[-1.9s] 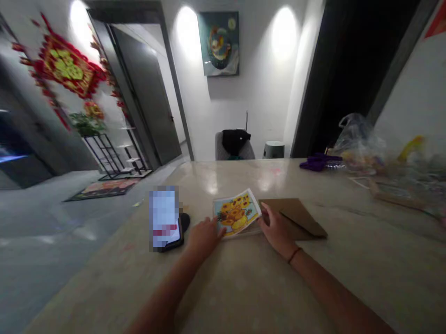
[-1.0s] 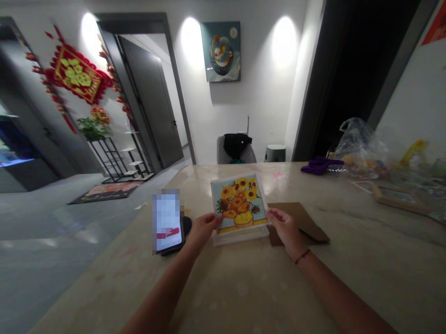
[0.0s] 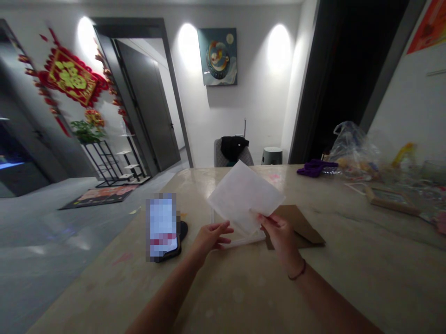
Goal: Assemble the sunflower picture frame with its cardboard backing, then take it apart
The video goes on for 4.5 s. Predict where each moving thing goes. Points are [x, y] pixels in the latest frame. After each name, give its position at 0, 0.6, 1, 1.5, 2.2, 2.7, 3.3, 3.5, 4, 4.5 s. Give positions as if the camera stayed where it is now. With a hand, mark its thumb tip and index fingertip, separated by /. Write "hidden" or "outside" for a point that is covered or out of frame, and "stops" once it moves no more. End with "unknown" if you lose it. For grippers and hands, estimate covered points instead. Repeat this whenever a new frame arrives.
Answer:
sunflower picture: [245, 198] [237, 214] [236, 223] [235, 223] stops
brown cardboard backing: [293, 225] [293, 225] [293, 225] [293, 225] [293, 225] [293, 225] [292, 218] [276, 222] [266, 226] [259, 226]
left hand: [230, 221]/[232, 227] [219, 221]/[220, 222] [211, 225]/[209, 217] [210, 231]/[212, 232] [227, 240]/[213, 232] [221, 242]/[211, 219] [211, 231]/[208, 223] [213, 233]/[212, 227] stops
right hand: [259, 216]/[256, 216] [263, 217]/[262, 219] [260, 222]/[258, 225] [260, 223]/[258, 224] [249, 236]/[249, 224] [252, 231]/[254, 217] [292, 215]/[286, 211] [280, 218]/[273, 214] [272, 215]/[275, 210] [264, 224]/[275, 214]

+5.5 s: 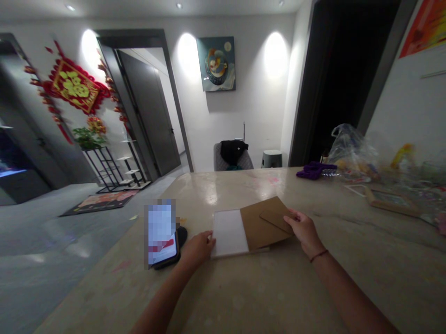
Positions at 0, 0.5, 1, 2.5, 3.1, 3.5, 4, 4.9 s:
white picture frame: [238, 235] [238, 235] [238, 241] [241, 233] [241, 232] [242, 234] [247, 228] [247, 223]
brown cardboard backing: [267, 224] [263, 224] [251, 228] [241, 229] [241, 229] [242, 230] [247, 223] [247, 220]
left hand: [213, 239]/[213, 234] [213, 240]/[213, 234] [220, 242]/[221, 238] [230, 244]/[225, 230] [235, 245]/[227, 231] [238, 256]/[228, 229] [231, 247]/[225, 230] [219, 228]/[210, 205]
right hand: [284, 216]/[286, 209] [282, 217]/[283, 209] [269, 223]/[269, 214] [255, 234]/[255, 221] [252, 237]/[254, 221] [256, 236]/[259, 223] [259, 236]/[258, 224] [282, 224]/[280, 199]

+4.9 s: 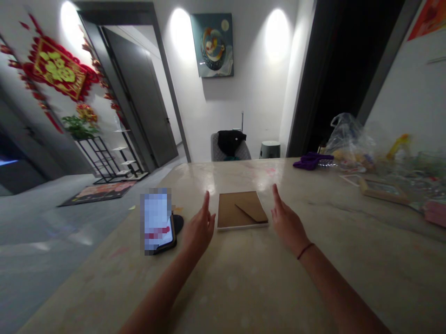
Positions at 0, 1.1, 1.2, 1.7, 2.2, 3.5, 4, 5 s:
white picture frame: [241, 212] [247, 205] [245, 203] [234, 209] [235, 216] [234, 212] [237, 211] [240, 212]
brown cardboard backing: [241, 209] [245, 201] [242, 199] hidden hidden hidden hidden hidden
left hand: [214, 216]/[204, 193] [234, 236]/[236, 228] [232, 233]/[236, 227] [206, 206]/[223, 210] [216, 224]/[214, 220] unknown
right hand: [275, 212]/[274, 188] [250, 220]/[252, 210] [249, 221]/[250, 213] [246, 229]/[237, 220] [251, 225]/[250, 220] [272, 206]/[272, 228] [259, 218]/[258, 217] [259, 230]/[257, 215]

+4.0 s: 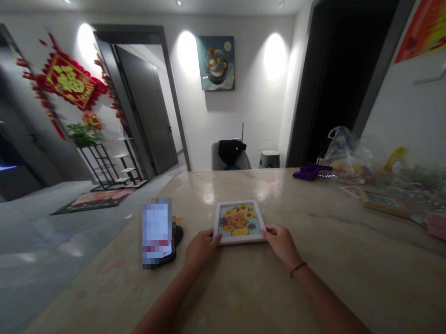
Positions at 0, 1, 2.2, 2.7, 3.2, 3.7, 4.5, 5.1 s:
white picture frame: [239, 223] [242, 223] [229, 218] [238, 217] [250, 240] [245, 243] [245, 242] [247, 239]
brown cardboard backing: hidden hidden [236, 217] [243, 217] [249, 237] [244, 240] [244, 239] [245, 235]
left hand: [218, 235]/[216, 233] [234, 251]/[240, 236] [234, 232]/[231, 226] [237, 236]/[235, 219] [225, 227]/[231, 239] [223, 233]/[227, 243] [226, 235]/[230, 244] [228, 240]/[224, 227]
right hand: [261, 230]/[260, 229] [262, 243]/[259, 227] [249, 229]/[248, 226] [258, 226]/[257, 230] [269, 219]/[267, 220] [251, 245]/[258, 224] [253, 240]/[258, 223] [253, 236]/[259, 221]

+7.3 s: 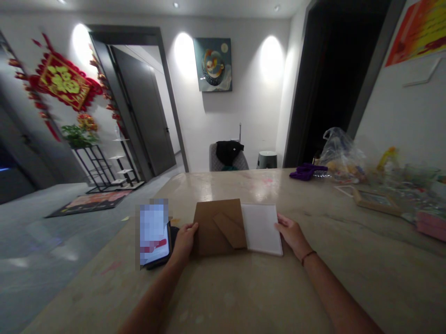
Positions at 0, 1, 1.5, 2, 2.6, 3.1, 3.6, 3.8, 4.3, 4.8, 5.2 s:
sunflower picture: [260, 228] [237, 236] [230, 234] [233, 230] [235, 221] [234, 226] [235, 224] [235, 223] [236, 217] [256, 206] [249, 214]
white picture frame: [259, 229] [240, 237] [230, 235] [233, 232] [236, 222] [235, 230] [235, 229] [234, 230] [234, 234] [233, 232] [234, 241]
brown cardboard backing: [220, 227] [271, 215] [281, 226] [286, 226] stops
left hand: [199, 224]/[200, 227] [213, 235]/[209, 237] [204, 234]/[202, 241] [207, 234]/[205, 238] [211, 225]/[217, 226] [213, 228]/[219, 231] [214, 228]/[221, 229] [216, 226]/[222, 230] [220, 233]/[218, 228] [215, 234]/[210, 226] [212, 226]/[213, 225]
right hand: [275, 223]/[271, 213] [295, 213]/[294, 206] [304, 225]/[299, 218] [260, 226]/[259, 229] [262, 222]/[258, 217] [235, 249]/[237, 228] [234, 247]/[239, 228] [233, 247]/[240, 228] [247, 228]/[240, 228] [267, 213]/[260, 217] [265, 216]/[257, 215]

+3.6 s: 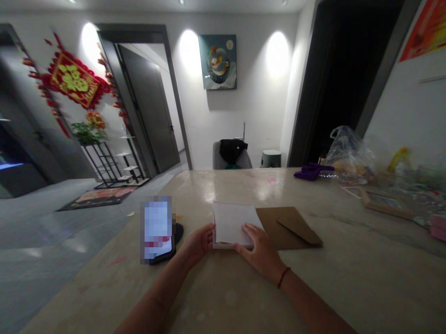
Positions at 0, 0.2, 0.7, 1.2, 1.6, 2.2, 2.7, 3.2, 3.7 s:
sunflower picture: [238, 223] [238, 221] [239, 215] [259, 205] [251, 213] [238, 210] [235, 215] [229, 213] [240, 227]
white picture frame: [238, 227] [237, 229] [237, 232] [236, 231] [236, 240] stops
left hand: [216, 226]/[223, 227] [218, 224]/[224, 228] [222, 231]/[221, 226] [217, 231]/[213, 224] [215, 223]/[216, 223] [220, 225]/[221, 228] [213, 221]/[212, 224] [207, 217]/[207, 219] [211, 226]/[212, 225]
right hand: [236, 245]/[241, 226] [235, 245]/[242, 227] [249, 227]/[242, 227] [270, 212]/[262, 216] [269, 215]/[260, 214] [254, 226]/[250, 220] [262, 220]/[259, 219] [259, 225]/[257, 226] [266, 222]/[266, 226]

